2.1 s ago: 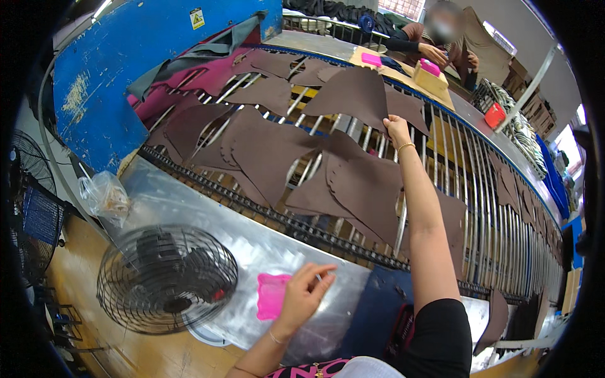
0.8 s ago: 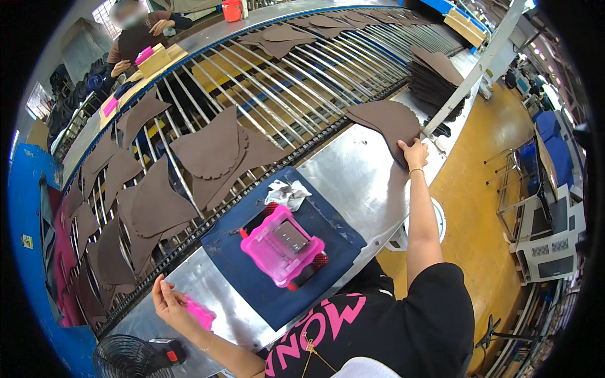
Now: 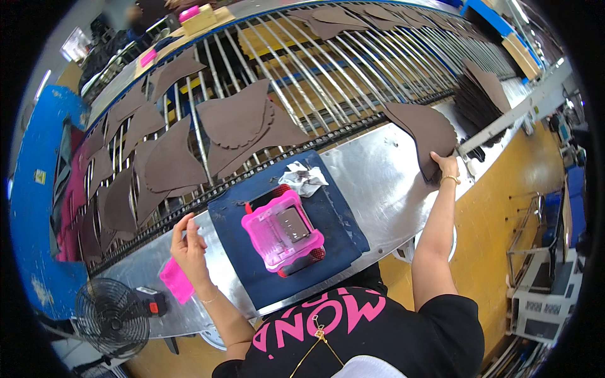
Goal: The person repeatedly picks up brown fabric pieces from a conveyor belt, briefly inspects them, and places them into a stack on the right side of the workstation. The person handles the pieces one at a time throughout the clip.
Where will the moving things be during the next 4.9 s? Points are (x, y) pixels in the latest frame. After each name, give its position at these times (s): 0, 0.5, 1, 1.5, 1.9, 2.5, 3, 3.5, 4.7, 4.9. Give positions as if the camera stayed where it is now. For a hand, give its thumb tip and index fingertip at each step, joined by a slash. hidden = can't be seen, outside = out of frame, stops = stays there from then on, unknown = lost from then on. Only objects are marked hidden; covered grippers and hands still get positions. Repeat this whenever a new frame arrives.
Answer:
brown scalloped fabric piece: (425, 130) (393, 57) (185, 191) (266, 204) (405, 193) (285, 88) (250, 120) (231, 128) stops
brown scalloped fabric piece: hidden (403, 151) (403, 151) (403, 151) (403, 151) (403, 151) (428, 123) (439, 113) (265, 179) (322, 196)
left hand: (190, 223)/(191, 215) (201, 194)/(195, 179) (142, 240)/(143, 231) (211, 259)/(208, 261) (306, 231)/(300, 226) (245, 99)/(239, 91) (219, 137)/(202, 133) (225, 133)/(212, 119) (193, 266)/(194, 264) (234, 246)/(233, 241)
right hand: (431, 154)/(445, 157) (443, 105)/(440, 102) (294, 210)/(290, 192) (341, 203)/(337, 195) (446, 179)/(447, 179) (444, 140)/(459, 134) (425, 152)/(441, 156) (456, 143)/(462, 147) (327, 202)/(324, 196) (368, 193)/(365, 188)

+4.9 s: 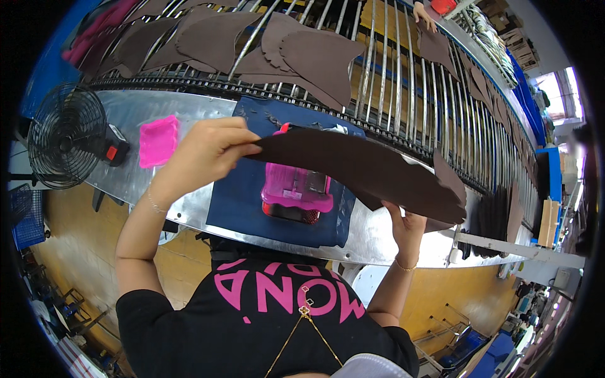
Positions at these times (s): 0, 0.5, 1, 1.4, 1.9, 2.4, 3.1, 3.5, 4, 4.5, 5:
brown scalloped fabric piece: (369, 172) (464, 139) (394, 102) (379, 97) stops
brown scalloped fabric piece: (450, 180) (450, 180) (450, 180) (456, 195) (478, 206) (476, 95) (292, 76) (375, 175) (472, 132) outside (295, 4)
left hand: (251, 150)/(254, 144) (350, 134)/(361, 120) (209, 113)/(217, 84) (269, 113)/(279, 86) (266, 124)/(274, 99) (312, 83)/(316, 81) (159, 133)/(166, 132) (255, 155)/(255, 148) (342, 142)/(352, 117) (204, 103)/(204, 85) (206, 116)/(210, 105)
right hand: (387, 201)/(388, 195) (470, 176)/(473, 174) (427, 130)/(436, 131) (436, 213)/(446, 233) (470, 228)/(470, 233) (475, 170)/(482, 173) (336, 161)/(340, 151) (389, 197)/(390, 191) (484, 196)/(485, 204) outside (317, 9)/(325, 8)

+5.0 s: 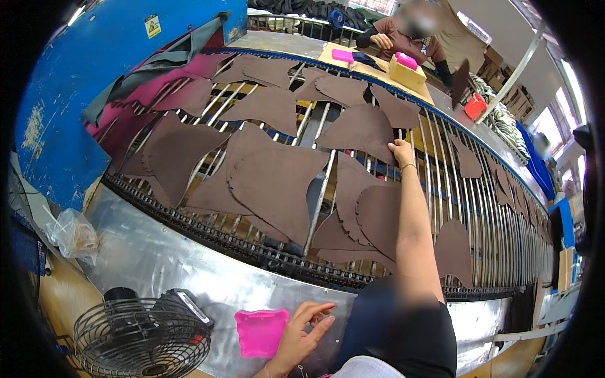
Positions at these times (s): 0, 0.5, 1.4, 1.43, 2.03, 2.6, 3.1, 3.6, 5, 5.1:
brown scalloped fabric piece: (361, 132) (360, 95) stops
thick stack of brown fabric pieces: (525, 310) (525, 310) (525, 310) (525, 310) (527, 309) (530, 306) (532, 308) (532, 305) (531, 298) (527, 299)
left hand: (333, 320)/(333, 304) (301, 303)/(302, 287) (502, 297)/(497, 298) (503, 296)/(497, 297) (511, 297)/(510, 288) (509, 294)/(509, 294) (503, 314)/(500, 317) (518, 276)/(512, 279) (504, 271)/(496, 279) (499, 274)/(491, 280)
right hand: (387, 145)/(392, 141) (418, 207)/(418, 190) (498, 337)/(495, 332) (499, 341)/(496, 337) (527, 337)/(525, 339) (530, 334)/(523, 334) (527, 334)/(524, 328) (532, 331)/(524, 327) (520, 339)/(511, 335) (521, 337)/(513, 332)

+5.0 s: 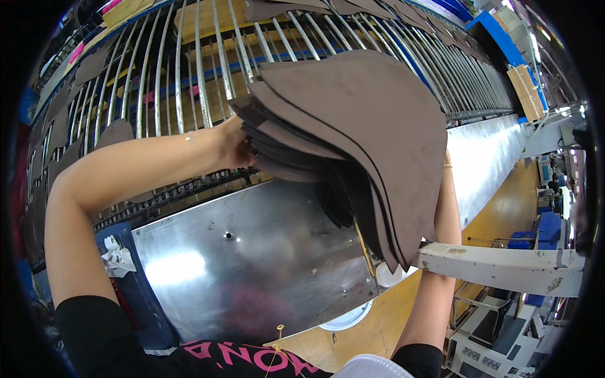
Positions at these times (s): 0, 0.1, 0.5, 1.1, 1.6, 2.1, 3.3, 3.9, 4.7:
thick stack of brown fabric pieces: (354, 151) (334, 161) (273, 201) (318, 232) (303, 265) (273, 264) stops
brown scalloped fabric piece: hidden hidden hidden hidden (338, 213) (349, 209) hidden (55, 231) (109, 359)
left hand: (275, 108)/(282, 130) (254, 122)/(260, 140) (196, 189)/(218, 204) (233, 205)/(251, 222) (112, 298)/(113, 273) (66, 348)/(59, 324) unknown
right hand: (470, 227)/(449, 213) (471, 224)/(449, 210) (369, 124)/(337, 136) (468, 191)/(453, 181) (370, 296)/(408, 282) (396, 263)/(423, 262) unknown

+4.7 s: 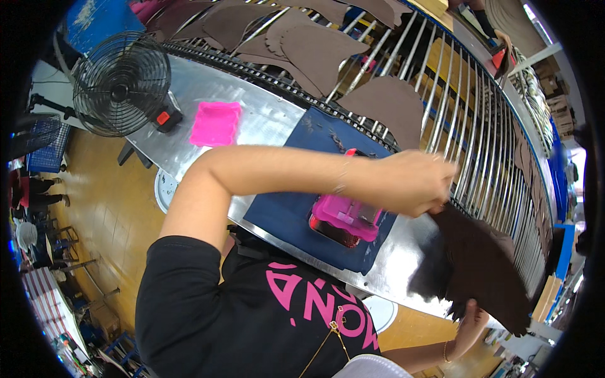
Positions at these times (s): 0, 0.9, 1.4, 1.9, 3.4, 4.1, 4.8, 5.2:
brown scalloped fabric piece: (482, 265) (383, 85) (383, 91) (383, 91) (383, 91) (383, 91) hidden hidden
brown scalloped fabric piece: (496, 267) (496, 267) (496, 267) (490, 265) (396, 192) (507, 190) (378, 84) (369, 97)
brown scalloped fabric piece: hidden hidden hidden hidden (497, 273) (494, 272) (492, 272) (545, 258)
left hand: (434, 208)/(428, 203) (301, 55)/(298, 20) (341, 78)/(348, 46) (343, 98)/(355, 61) (313, 151)/(314, 146) (511, 145)/(507, 140) (354, 80)/(346, 67) (415, 84)/(410, 75)
right hand: (472, 302)/(471, 301) (410, 113)/(417, 110) (497, 289)/(495, 295) (476, 297)/(479, 313) (408, 238)/(411, 233) (502, 293)/(506, 287) (483, 304)/(489, 312) (521, 309)/(522, 309)

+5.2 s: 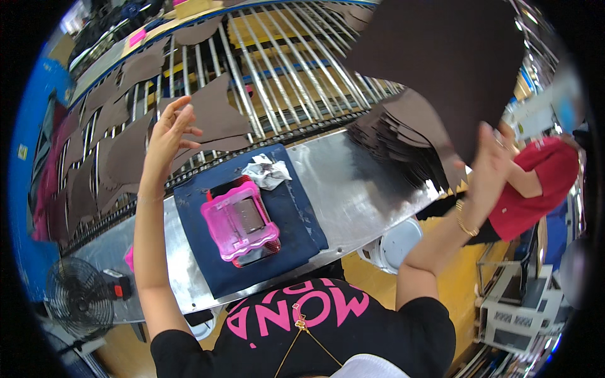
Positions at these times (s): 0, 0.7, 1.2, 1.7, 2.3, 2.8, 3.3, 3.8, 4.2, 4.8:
brown scalloped fabric piece: (449, 61) (161, 158) (283, 181) (423, 129) (299, 94) (176, 94) (173, 114) stops
brown scalloped fabric piece: (423, 118) (423, 118) (423, 118) (423, 118) (423, 118) (423, 118) (427, 116) (427, 116) (443, 121) (217, 102)
left hand: (189, 107)/(189, 99) (97, 251)/(95, 241) (193, 226)/(192, 221) (280, 148)/(283, 72) (232, 99)/(224, 78) (165, 123)/(165, 121) (155, 133)/(156, 144) (153, 137)/(139, 128) (181, 144)/(174, 124) (117, 189)/(124, 175)
right hand: (483, 124)/(486, 120) (239, 208)/(251, 197) (330, 193)/(328, 188) (471, 144)/(471, 134) (360, 54)/(347, 49) (465, 104)/(465, 100) (452, 157)/(460, 163) (449, 152)/(471, 156) (455, 138)/(464, 135) (288, 171)/(288, 146)

